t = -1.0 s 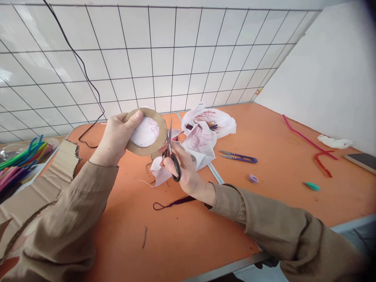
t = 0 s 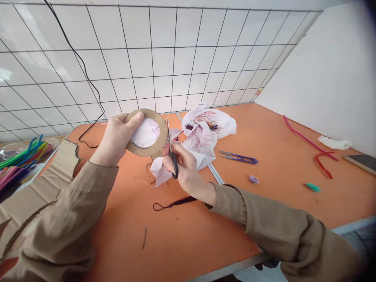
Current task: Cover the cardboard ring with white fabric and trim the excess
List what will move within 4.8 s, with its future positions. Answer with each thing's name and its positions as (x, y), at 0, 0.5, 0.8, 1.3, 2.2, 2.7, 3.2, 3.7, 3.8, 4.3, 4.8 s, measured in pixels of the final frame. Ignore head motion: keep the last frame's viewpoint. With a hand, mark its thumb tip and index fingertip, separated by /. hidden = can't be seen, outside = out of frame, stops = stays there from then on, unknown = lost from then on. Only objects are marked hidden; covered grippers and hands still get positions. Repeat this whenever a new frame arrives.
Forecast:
brown cardboard ring: (146, 132) (144, 132) (144, 131) (144, 131) (145, 132) (143, 132) (144, 133) (141, 132) (140, 131) (138, 130) (136, 129)
black-handled scissors: (171, 150) (170, 153) (171, 153) (171, 153) (170, 153) (171, 151) (171, 153) (164, 151) (164, 150) (162, 152) (161, 152)
small white fabric piece with pink print: (146, 133) (144, 132) (145, 131) (145, 132) (145, 132) (144, 132) (145, 134) (141, 132) (140, 131) (139, 130) (137, 129)
left hand: (145, 112)/(140, 125) (143, 111)/(142, 121) (144, 110)/(142, 122) (145, 111)/(142, 122) (145, 111)/(143, 122) (144, 110)/(141, 122) (145, 112)/(142, 124) (140, 111)/(141, 121) (139, 110)/(140, 121) (137, 109)/(139, 119) (135, 107)/(136, 118)
right hand: (159, 156)/(168, 160) (164, 159)/(161, 161) (159, 160)/(166, 162) (161, 159)/(166, 162) (160, 160)/(166, 161) (161, 160)/(167, 163) (163, 161)/(166, 162) (161, 157)/(158, 162) (160, 158)/(156, 161) (152, 167)/(153, 155) (152, 164)/(152, 152)

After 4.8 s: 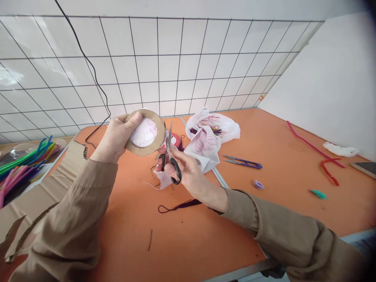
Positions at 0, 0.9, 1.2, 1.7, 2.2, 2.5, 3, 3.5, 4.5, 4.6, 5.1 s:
black-handled scissors: (168, 155) (174, 154) (173, 153) (175, 152) (175, 152) (175, 152) (175, 152) (175, 153) (174, 150) stops
right hand: (160, 167)/(159, 155) (167, 162)/(166, 156) (164, 160)/(167, 156) (165, 159)/(170, 158) (165, 160)/(170, 159) (165, 159)/(172, 161) (165, 159)/(171, 160) (169, 157)/(170, 160) (168, 155)/(169, 159) (170, 155)/(169, 158) (176, 149)/(166, 156)

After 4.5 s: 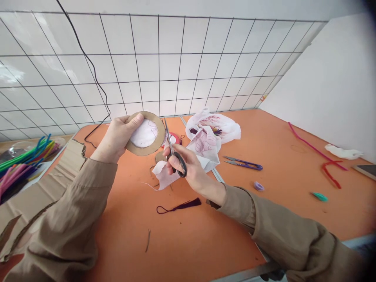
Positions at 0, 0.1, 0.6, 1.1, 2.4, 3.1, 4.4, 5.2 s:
brown cardboard ring: (145, 133) (145, 133) (146, 132) (144, 133) (131, 135) (140, 138) (146, 151) (144, 153)
black-handled scissors: (173, 150) (173, 151) (173, 149) (172, 152) (150, 205) (132, 266) (151, 202) (152, 205)
small white fabric piece with pink print: (145, 133) (146, 133) (146, 131) (144, 133) (131, 133) (141, 136) (148, 149) (147, 151)
left hand: (145, 114)/(144, 123) (145, 114)/(144, 124) (143, 114)/(146, 127) (143, 113)/(146, 125) (127, 117)/(132, 125) (137, 118)/(143, 126) (153, 129)/(155, 139) (153, 132)/(154, 140)
right hand: (166, 155)/(168, 159) (169, 155)/(167, 158) (174, 149)/(165, 156) (173, 152)/(164, 156) (148, 225)/(145, 200) outside (158, 206)/(164, 208) (170, 147)/(173, 141)

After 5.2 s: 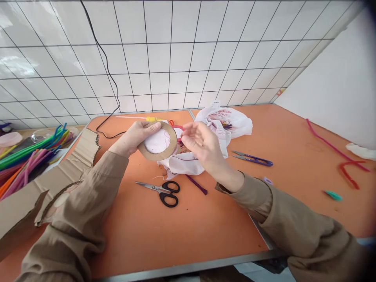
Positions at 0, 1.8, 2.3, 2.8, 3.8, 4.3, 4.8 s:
brown cardboard ring: (157, 141) (141, 152) (142, 155) (146, 158) stops
small white fabric piece with pink print: (157, 141) (185, 147) (174, 147) (173, 145) (169, 145) (168, 151) (174, 143)
left hand: (164, 122)/(164, 131) (150, 138)/(142, 143) (149, 139)/(137, 143) (173, 125)/(177, 133) (171, 136)/(172, 125) (174, 134)/(176, 133) unknown
right hand: (181, 136)/(185, 132) (186, 130)/(198, 143) (184, 135)/(193, 150) (184, 139)/(192, 147) (179, 144)/(186, 147) (182, 142)/(178, 128) (183, 135)/(181, 135)

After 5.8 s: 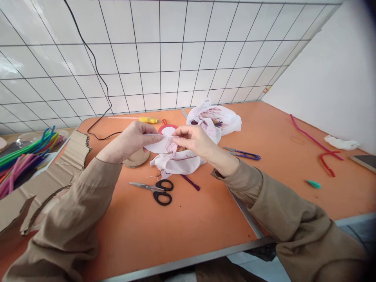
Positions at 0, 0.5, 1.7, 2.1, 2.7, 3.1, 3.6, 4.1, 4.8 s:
small white fabric piece with pink print: (163, 145) (164, 145) (165, 147) (163, 147) (167, 137) (168, 138) (168, 140) (167, 141) (166, 143)
left hand: (166, 138)/(160, 145) (164, 136)/(156, 150) (166, 140)/(162, 150) (159, 137)/(153, 142) (171, 137)/(168, 150) (168, 136)/(173, 142) (172, 139)/(172, 143) (171, 132)/(170, 138) (167, 127)/(167, 139)
right hand: (170, 140)/(174, 143) (171, 137)/(175, 140) (168, 138)/(177, 144) (169, 139)/(177, 146) (164, 152)/(174, 158) (178, 124)/(177, 136) (171, 140)/(177, 141) (171, 143)/(179, 143) (170, 143)/(181, 145)

